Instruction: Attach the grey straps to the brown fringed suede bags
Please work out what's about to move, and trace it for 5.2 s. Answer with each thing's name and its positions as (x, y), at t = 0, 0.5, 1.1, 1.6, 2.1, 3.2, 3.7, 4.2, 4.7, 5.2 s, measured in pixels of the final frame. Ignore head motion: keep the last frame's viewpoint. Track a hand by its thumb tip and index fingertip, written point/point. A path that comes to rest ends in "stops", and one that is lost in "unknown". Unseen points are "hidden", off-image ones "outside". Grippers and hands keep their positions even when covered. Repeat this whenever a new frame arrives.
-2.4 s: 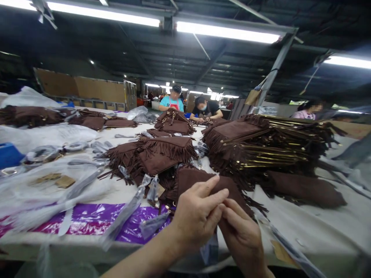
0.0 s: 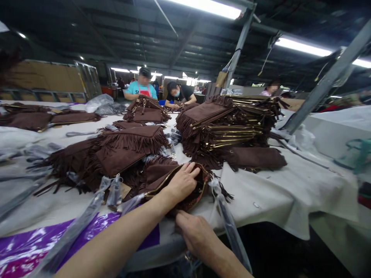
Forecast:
brown fringed suede bag: (171, 185) (176, 183) (174, 183) (173, 182) (173, 182) (167, 183) (155, 178) (155, 179) (154, 179) (158, 179)
coiled grey wrapped strap: (188, 266) (218, 235) (220, 236) (221, 235) (220, 238) (223, 236) (199, 203) (197, 202) (198, 201) (201, 205)
left hand: (197, 185)/(195, 185) (194, 191)/(197, 192) (191, 191)/(195, 192) (200, 188)/(202, 191) (199, 188)/(201, 190) (198, 180)/(200, 186) (189, 172)/(188, 174) (187, 169)/(188, 172) (183, 165)/(184, 169) (187, 172)/(189, 176)
right hand: (184, 230)/(174, 228) (210, 199)/(212, 206) (205, 197)/(208, 202) (207, 189)/(211, 197) (206, 192)/(211, 200) (203, 182)/(202, 186) (183, 150)/(181, 152) (189, 163)/(190, 167) (194, 161)/(194, 170) (191, 169)/(192, 176)

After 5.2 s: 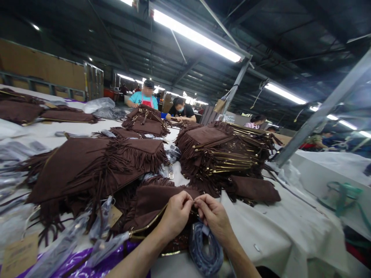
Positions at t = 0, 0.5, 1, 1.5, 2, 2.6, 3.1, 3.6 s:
brown fringed suede bag: (158, 207) (158, 206) (158, 207) (177, 212) (169, 207) (171, 215) (167, 216) (164, 218)
coiled grey wrapped strap: (206, 249) (205, 249) (202, 251) (201, 256) (189, 243) (177, 230) (171, 251) hidden
left hand: (191, 201)/(192, 207) (190, 202)/(192, 208) (191, 202)/(193, 209) (167, 212)/(169, 214) (153, 226)/(163, 227) (150, 224)/(160, 214) (142, 244)/(148, 235) outside/(116, 265)
right hand: (197, 199)/(196, 206) (195, 201)/(194, 208) (200, 215)/(195, 206) outside/(202, 274) (178, 229)/(169, 215) (166, 240)/(168, 242) (173, 256)/(172, 245) (179, 250)/(167, 248)

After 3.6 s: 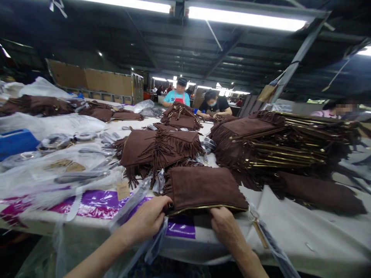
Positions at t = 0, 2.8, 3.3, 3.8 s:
brown fringed suede bag: (144, 150) (156, 153) (190, 161) (204, 179)
left hand: (162, 214)/(173, 207) (137, 144)/(144, 143) (214, 170)/(215, 166) (176, 182)/(181, 184)

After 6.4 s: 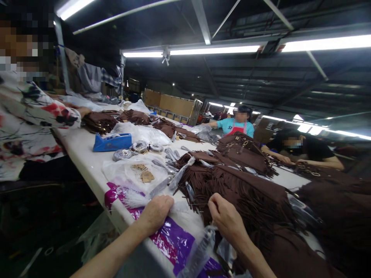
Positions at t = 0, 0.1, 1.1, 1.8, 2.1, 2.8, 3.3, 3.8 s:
coiled grey wrapped strap: hidden hidden outside (324, 217) (329, 213) outside outside outside
thin plastic loop fastener: (200, 207) (223, 206) hidden outside outside outside (362, 257) (338, 258)
left hand: (167, 206)/(171, 210) (167, 205)/(171, 208) outside (315, 229)/(311, 222) (328, 205)/(319, 193) (295, 275)/outside outside (299, 245)/(303, 253)
right hand: (210, 201)/(211, 209) (236, 206)/(237, 213) outside outside outside outside (358, 250)/(354, 267) (356, 272)/outside

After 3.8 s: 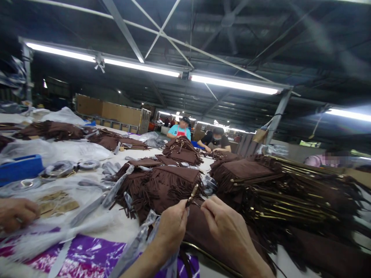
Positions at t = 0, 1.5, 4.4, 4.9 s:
brown fringed suede bag: (206, 236) (224, 236) (213, 235) (215, 236)
coiled grey wrapped strap: (170, 266) outside outside outside
thin plastic loop fastener: (200, 204) outside hidden hidden
left hand: (188, 207)/(193, 211) (201, 240)/(203, 237) unknown
right hand: (205, 207)/(204, 217) (257, 269)/(254, 274) (270, 267)/(259, 260) (267, 264)/(255, 253)

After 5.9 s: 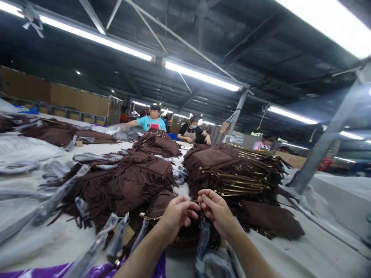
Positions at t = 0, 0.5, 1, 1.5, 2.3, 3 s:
brown fringed suede bag: (168, 210) (170, 213) (172, 211) (170, 212) (173, 212) (176, 214)
coiled grey wrapped strap: (209, 261) (211, 266) (211, 262) (213, 266) (214, 270) (204, 272)
thin plastic loop fastener: (197, 205) (204, 210) (208, 212) (210, 215) (209, 218) hidden
left hand: (195, 204)/(190, 205) (209, 219)/(210, 220) (209, 217)/(208, 223) (208, 214)/(204, 215) (208, 218)/(208, 225) (202, 217)/(204, 223)
right hand: (201, 194)/(199, 196) (201, 194)/(200, 194) (215, 208)/(210, 197) (220, 210)/(218, 211) (212, 216)/(209, 221) outside/(199, 266)

